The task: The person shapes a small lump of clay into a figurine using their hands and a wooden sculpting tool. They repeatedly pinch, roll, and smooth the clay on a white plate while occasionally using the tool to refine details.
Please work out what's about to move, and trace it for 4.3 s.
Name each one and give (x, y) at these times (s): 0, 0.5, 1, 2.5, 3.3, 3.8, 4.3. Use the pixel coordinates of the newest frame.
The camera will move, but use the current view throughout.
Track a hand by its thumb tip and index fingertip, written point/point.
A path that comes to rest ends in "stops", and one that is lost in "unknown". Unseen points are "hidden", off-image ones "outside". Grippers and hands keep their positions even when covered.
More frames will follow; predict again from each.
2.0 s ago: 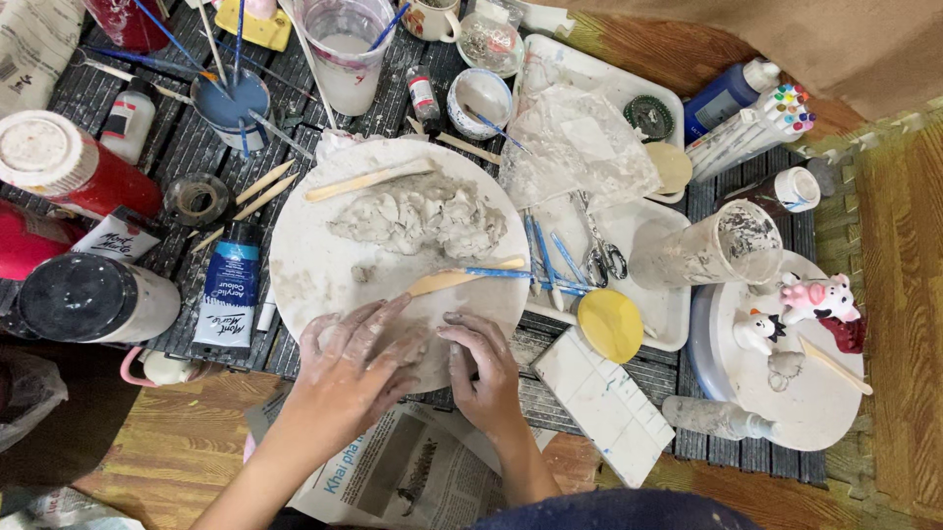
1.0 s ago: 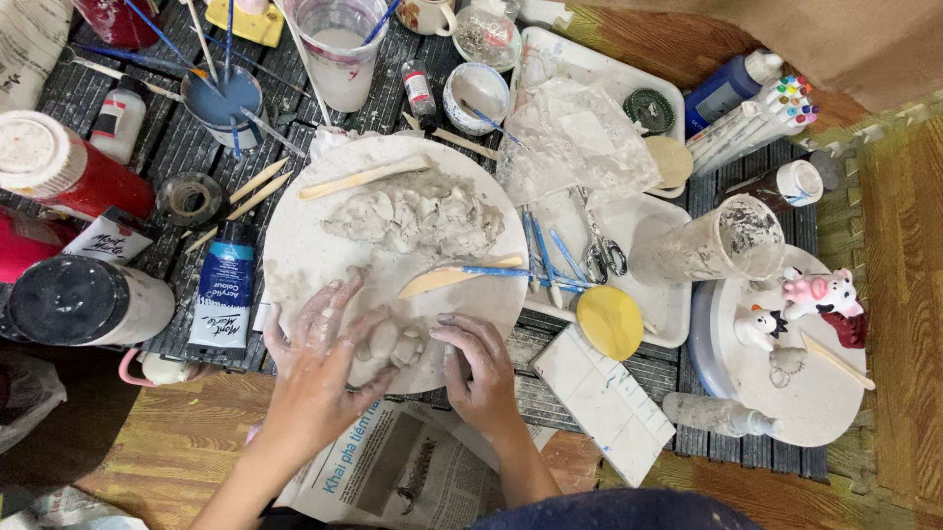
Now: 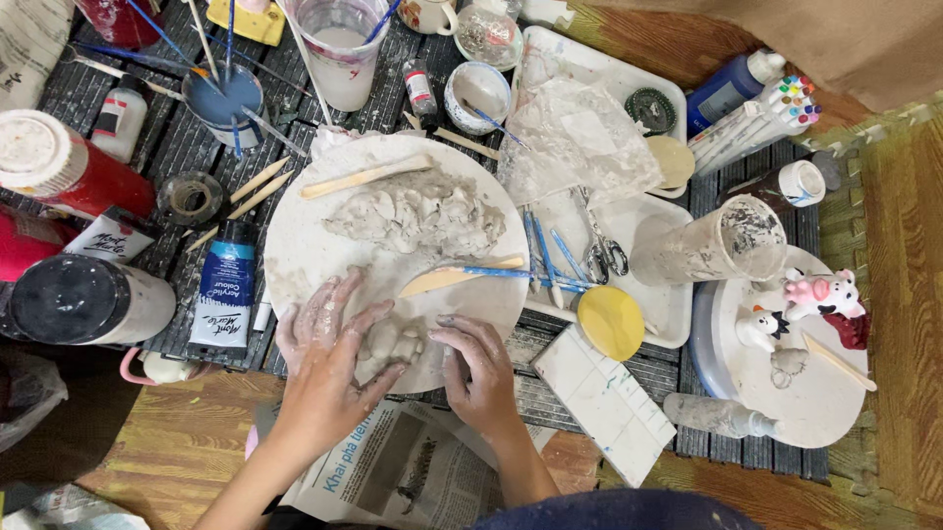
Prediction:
small grey clay figurine: (389, 346) (390, 344) (391, 343) (398, 346) (386, 350) (410, 349) (423, 342)
blue-handled sculpting tool: (492, 271) (492, 271) (492, 271) (492, 271) (492, 271) (505, 274) (489, 390)
left hand: (403, 373)/(388, 307) (394, 396)/(391, 356) (394, 402)/(380, 371) (370, 375)/(410, 340) (392, 388)/(378, 320) (430, 400)/(423, 310) (438, 387)/(428, 323)
right hand: (447, 350)/(437, 332) (447, 352)/(435, 334) (445, 353)/(435, 334) (444, 350)/(435, 333) (477, 317)/(464, 302) (512, 283)/(518, 270) (502, 405)/(497, 389)

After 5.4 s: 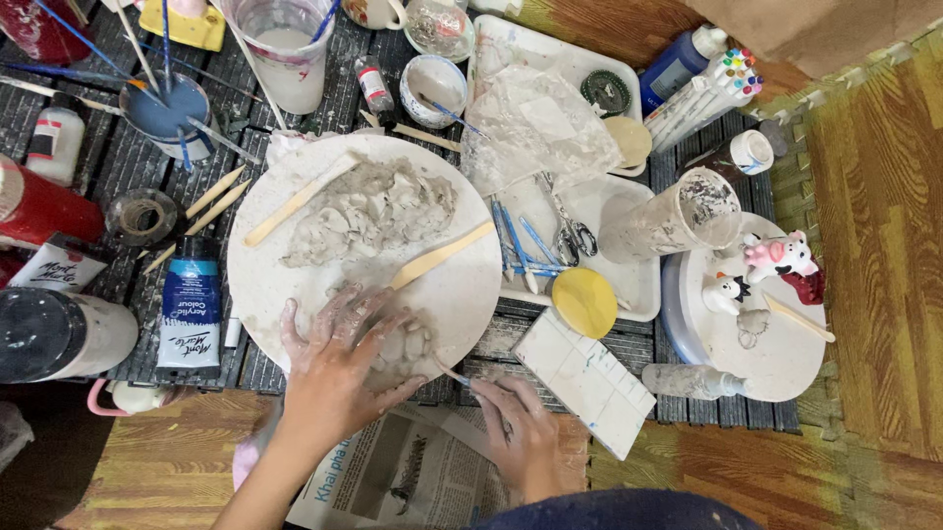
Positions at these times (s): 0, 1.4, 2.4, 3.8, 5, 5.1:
small grey clay figurine: (401, 347) (365, 347) (369, 348) (364, 340) (294, 303) (294, 303)
blue-handled sculpting tool: (463, 380) (432, 384) (453, 365) (457, 364) hidden hidden
left hand: (421, 386)/(405, 319) (352, 390)/(353, 365) (353, 390)/(384, 345) (361, 392)/(340, 342) (309, 356)/(233, 321) (310, 357)/(238, 320)
right hand: (483, 399)/(476, 384) (448, 391)/(440, 381) (459, 371)/(457, 357) (458, 374)/(459, 356) (326, 335)/(320, 299) (325, 333)/(318, 298)

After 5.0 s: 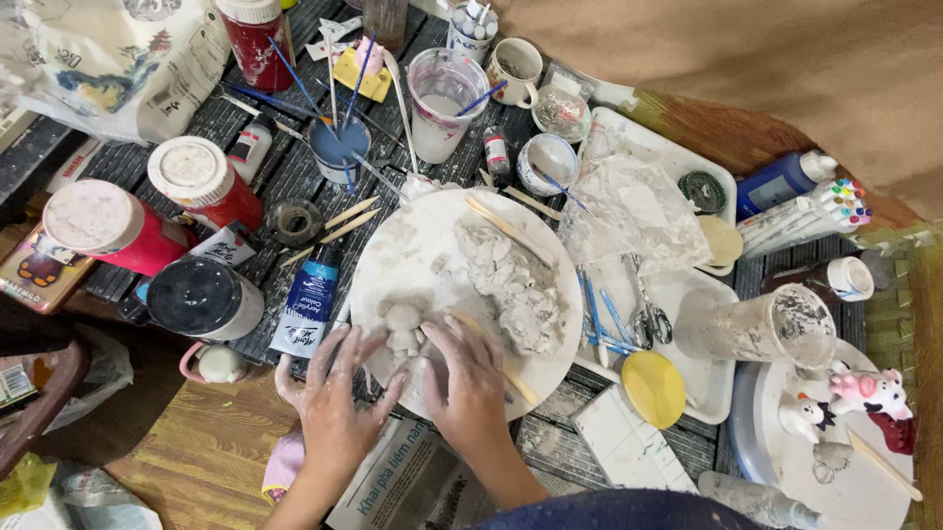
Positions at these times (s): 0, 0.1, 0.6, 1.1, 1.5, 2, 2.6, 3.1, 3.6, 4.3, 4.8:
small grey clay figurine: (404, 327) (404, 327) (403, 326) (402, 340) (407, 344) (410, 351) (426, 380) (438, 357) (451, 369) stops
blue-handled sculpting tool: hidden hidden hidden (461, 363) (466, 364) (466, 363) hidden hidden hidden (515, 389) (515, 389)
left hand: (402, 377)/(355, 330) (403, 379)/(359, 331) (401, 371)/(360, 334) (424, 378)/(375, 280) (424, 385)/(376, 288) (421, 386)/(400, 315) (423, 415)/(424, 357) (391, 358)/(448, 350) (433, 405)/(453, 335) (470, 413)/(436, 336) (468, 409)/(433, 342)
right hand: (426, 363)/(431, 329) (427, 361)/(432, 328) (429, 363)/(439, 339) (460, 358)/(465, 336) (469, 354)/(467, 344) (472, 351)/(471, 342) (472, 353)/(471, 344) (434, 407)/(475, 372) (462, 406)/(490, 379) (484, 409)/(487, 387) (483, 417)/(490, 392)

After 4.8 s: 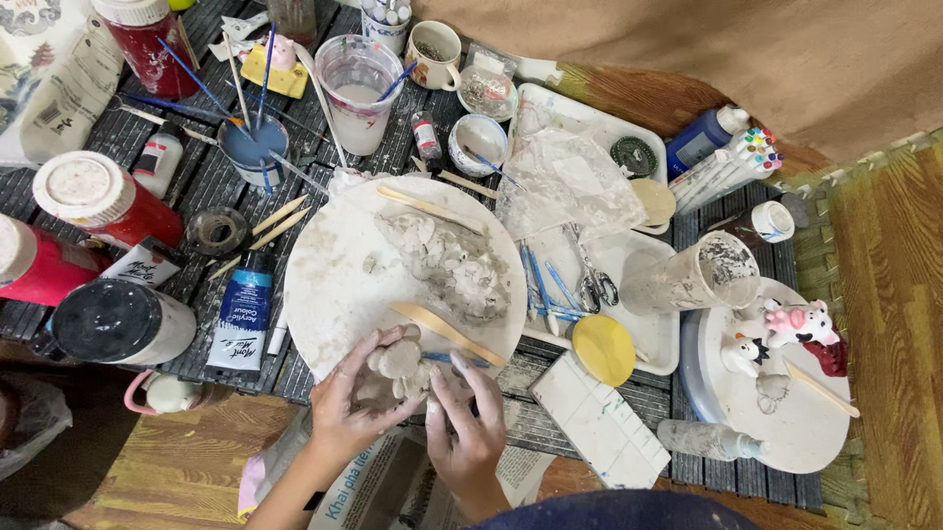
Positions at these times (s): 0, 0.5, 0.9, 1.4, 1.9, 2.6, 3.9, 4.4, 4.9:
right hand: (435, 398)/(439, 372) (431, 408)/(423, 383) (453, 403)/(440, 370) (431, 424)/(427, 385) (432, 411)/(437, 369) (429, 417)/(433, 376) (428, 406)/(433, 362) (418, 405)/(426, 354) (422, 417)/(408, 382)

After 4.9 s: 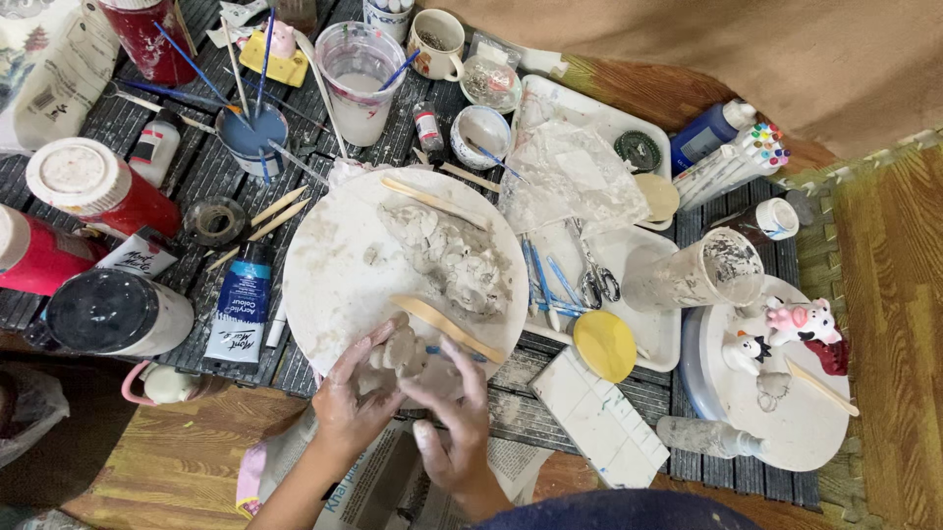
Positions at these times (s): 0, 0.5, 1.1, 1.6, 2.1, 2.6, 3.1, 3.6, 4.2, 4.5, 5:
small grey clay figurine: (396, 347) (396, 349) (391, 355) (381, 358) (383, 353) (385, 356) (382, 350) (360, 339) (370, 319) stops
small pinch of grey clay: hidden hidden hidden hidden hidden hidden hidden hidden hidden (481, 242) (511, 225)
left hand: (417, 375)/(366, 329) (413, 376)/(362, 336) (410, 385)/(345, 322) (398, 392)/(337, 331) (402, 389)/(335, 331) (409, 394)/(354, 332) (396, 389)/(333, 320) (382, 374)/(315, 300) (393, 351)/(327, 285) stops
right hand: (420, 414)/(406, 378) (426, 411)/(423, 366) (431, 400)/(427, 357) (486, 369)/(477, 340) (401, 419)/(390, 366) (409, 412)/(401, 355) (438, 409)/(410, 381) (485, 279)/(501, 259) (497, 260)/(506, 242) (474, 236)/(480, 220) (503, 222)/(498, 212)

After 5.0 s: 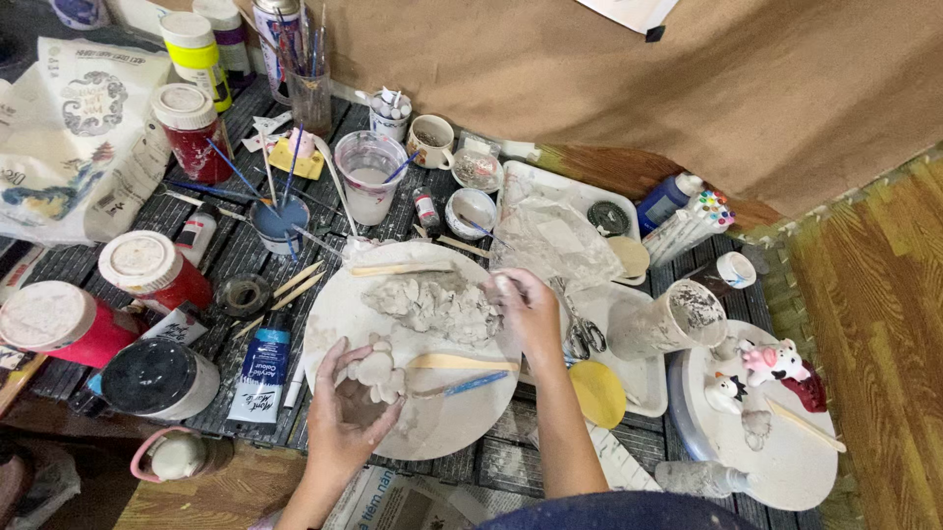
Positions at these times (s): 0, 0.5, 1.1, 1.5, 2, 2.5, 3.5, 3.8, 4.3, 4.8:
small grey clay figurine: (377, 372) (387, 376) (389, 382) (386, 388) (388, 388) (390, 388) stops
small pinch of grey clay: (502, 284) (483, 355) (466, 385) (452, 391) (457, 387) (454, 389) (421, 399) (465, 419) hidden hidden
left hand: (398, 404)/(343, 341) (407, 408)/(357, 345) (409, 413)/(361, 348) (399, 425)/(367, 351) (410, 440)/(377, 346) (416, 437)/(373, 344) (401, 428)/(365, 349) (399, 424)/(366, 360) (410, 383)/(463, 347) (428, 418)/(467, 367)
right hand: (496, 282)/(491, 273) (487, 357)/(479, 335) (461, 392)/(463, 373) (455, 388)/(455, 373) (452, 391)/(453, 376) (448, 393)/(445, 378) (416, 408)/(418, 374) (450, 422)/(460, 405) (485, 468)/(492, 377) (488, 435)/(502, 342)

